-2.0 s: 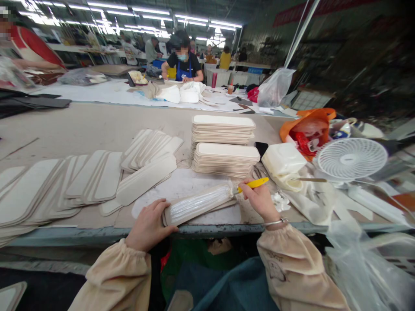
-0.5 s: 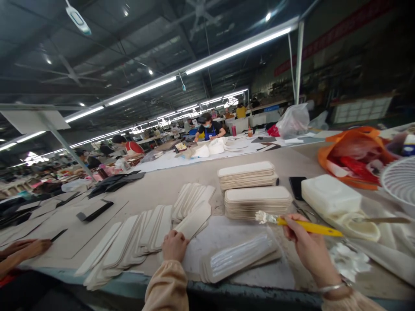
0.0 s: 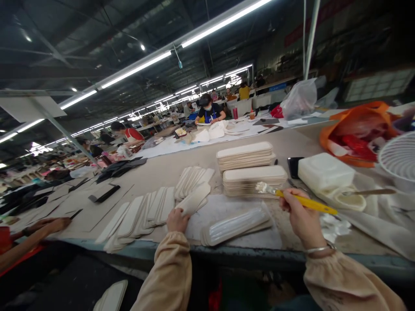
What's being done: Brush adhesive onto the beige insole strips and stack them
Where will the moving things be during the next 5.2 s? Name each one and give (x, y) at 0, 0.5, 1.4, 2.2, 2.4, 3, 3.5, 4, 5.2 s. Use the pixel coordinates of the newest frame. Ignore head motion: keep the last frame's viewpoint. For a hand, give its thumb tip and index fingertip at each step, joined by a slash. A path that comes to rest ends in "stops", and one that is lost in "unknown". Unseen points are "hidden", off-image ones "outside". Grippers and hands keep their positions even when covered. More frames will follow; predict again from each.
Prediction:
yellow-handled glue brush: (298, 200) (274, 205) (267, 209) (266, 213) (269, 213) (273, 217) (271, 217) (273, 215) (253, 175)
cream insole strip: (194, 200) (230, 224) (236, 221) (234, 224) (233, 225) (234, 226) (232, 227) (234, 225) (237, 210)
beige backing strip: (237, 224) (237, 224) (237, 224) (237, 224) (237, 224) (237, 224) (237, 224) (234, 227) (235, 209)
left hand: (185, 215)/(183, 212) (215, 231)/(211, 233) (206, 236)/(206, 224) (209, 239)/(212, 238) (209, 238)/(212, 238) (210, 237)/(210, 238) (209, 236)/(207, 229) (208, 236)/(206, 230) (239, 210)/(247, 221)
right hand: (283, 193)/(281, 194) (257, 211)/(264, 201) (250, 213)/(264, 206) (251, 214)/(260, 209) (257, 213)/(261, 212) (264, 216)/(269, 213) (263, 217)/(267, 212) (259, 217)/(266, 212) (239, 176)/(251, 174)

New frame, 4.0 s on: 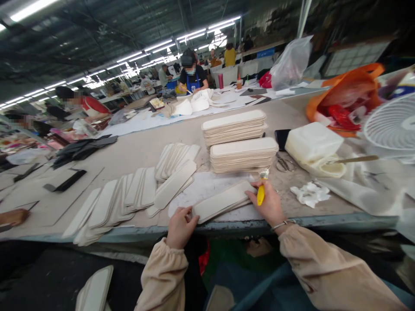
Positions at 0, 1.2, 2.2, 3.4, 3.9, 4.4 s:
yellow-handled glue brush: (261, 188) (249, 147) (248, 152) (261, 145) (269, 143) (278, 141)
cream insole strip: (222, 201) (228, 188) (231, 191) (237, 185) (238, 183) (245, 177)
beige backing strip: (223, 204) (227, 187) (230, 191) (237, 185) (238, 184) (245, 178)
left hand: (196, 215)/(193, 208) (230, 188)/(238, 197) (234, 198)/(241, 199) (232, 205)/(246, 209) (238, 210)/(245, 210) (239, 212)/(242, 206)
right hand: (247, 191)/(255, 186) (232, 149)/(245, 146) (229, 154)/(243, 147) (241, 147)/(257, 143) unknown

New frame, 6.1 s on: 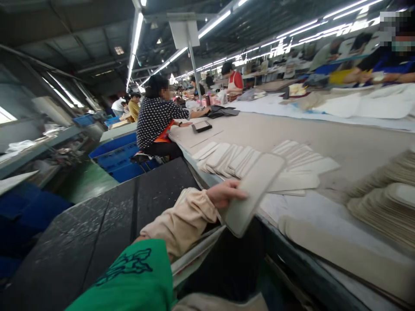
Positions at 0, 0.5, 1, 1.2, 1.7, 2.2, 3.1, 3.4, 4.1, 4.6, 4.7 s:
yellow-handled glue brush: hidden hidden outside outside (407, 257) (359, 242) outside (353, 248) outside outside outside
cream insole strip: (254, 193) (182, 205) (220, 200) (244, 197) stops
beige backing strip: (254, 195) (183, 207) (221, 202) (246, 198) stops
left hand: (249, 198)/(253, 193) (183, 204)/(187, 202) (227, 200)/(227, 187) (299, 239)/(305, 206) (303, 245)/(311, 211) (304, 243)/(313, 209) (301, 242)/(313, 208) (301, 241)/(312, 208) stops

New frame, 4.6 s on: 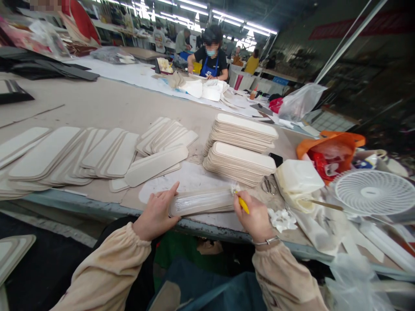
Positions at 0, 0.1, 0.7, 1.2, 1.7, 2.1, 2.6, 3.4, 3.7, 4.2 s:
yellow-handled glue brush: (241, 200) (231, 203) (249, 199) (219, 204) (219, 195) (253, 190) (203, 196) (265, 191) (244, 196) (241, 196)
right hand: (237, 197)/(237, 197) (228, 200)/(227, 203) (242, 194)/(241, 198) (214, 199)/(215, 206) (214, 190)/(214, 197) (249, 185)/(248, 193) (197, 191)/(197, 198) (260, 186)/(257, 191) (239, 193)/(237, 196) (236, 193)/(234, 195)

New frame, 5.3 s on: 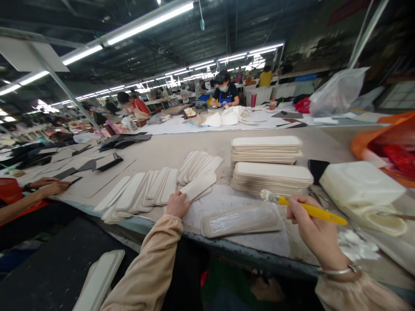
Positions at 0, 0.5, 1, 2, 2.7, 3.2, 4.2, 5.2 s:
yellow-handled glue brush: (305, 208) hidden hidden (283, 202) (275, 204) (291, 213) (308, 216) (307, 197)
cream insole strip: (197, 187) (198, 188) (242, 212) (244, 214) (237, 217) (240, 220) (240, 220) (269, 221)
beige backing strip: (241, 221) (241, 221) (241, 221) (241, 221) (241, 221) (241, 221) (242, 223) (272, 224)
left hand: (191, 201)/(189, 199) (186, 199)/(187, 201) (218, 220)/(221, 225) (206, 208)/(210, 208) (212, 225)/(211, 215) (211, 224)/(211, 215) (225, 221)/(223, 213) (272, 240)/(267, 231)

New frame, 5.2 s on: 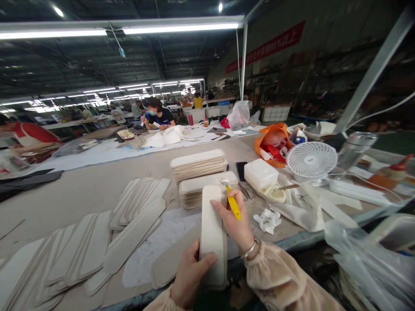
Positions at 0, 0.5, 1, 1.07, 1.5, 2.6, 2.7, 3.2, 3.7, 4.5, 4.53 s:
yellow-handled glue brush: (231, 200) (229, 202) (233, 198) (235, 196) (237, 196) (239, 197) (240, 196) (241, 195) (243, 196) stops
cream insole strip: (212, 235) (214, 241) (217, 240) (219, 237) (222, 237) (225, 237) (225, 236) (226, 237) (227, 241) (226, 236) (226, 236)
beige backing strip: (214, 238) (213, 244) (216, 244) (218, 242) (221, 241) (223, 242) (223, 241) (224, 241) (226, 244) (225, 240) (225, 240)
left hand: (217, 254)/(215, 244) (214, 251)/(222, 256) (213, 253)/(224, 253) (211, 252)/(223, 252) (228, 284)/(234, 268) (230, 285)/(235, 268) (232, 290)/(234, 267) (230, 289)/(236, 271) (230, 289)/(237, 270) (227, 287)/(234, 269) (227, 286)/(233, 269)
right hand: (216, 202)/(229, 199) (216, 204)/(226, 200) (221, 197)/(232, 197) (221, 197)/(233, 196) (223, 195)/(234, 193) (226, 195)/(237, 194) (227, 195)/(238, 193) (228, 194)/(238, 193) (229, 193)/(240, 193) (232, 193)/(242, 193) (232, 192)/(243, 193)

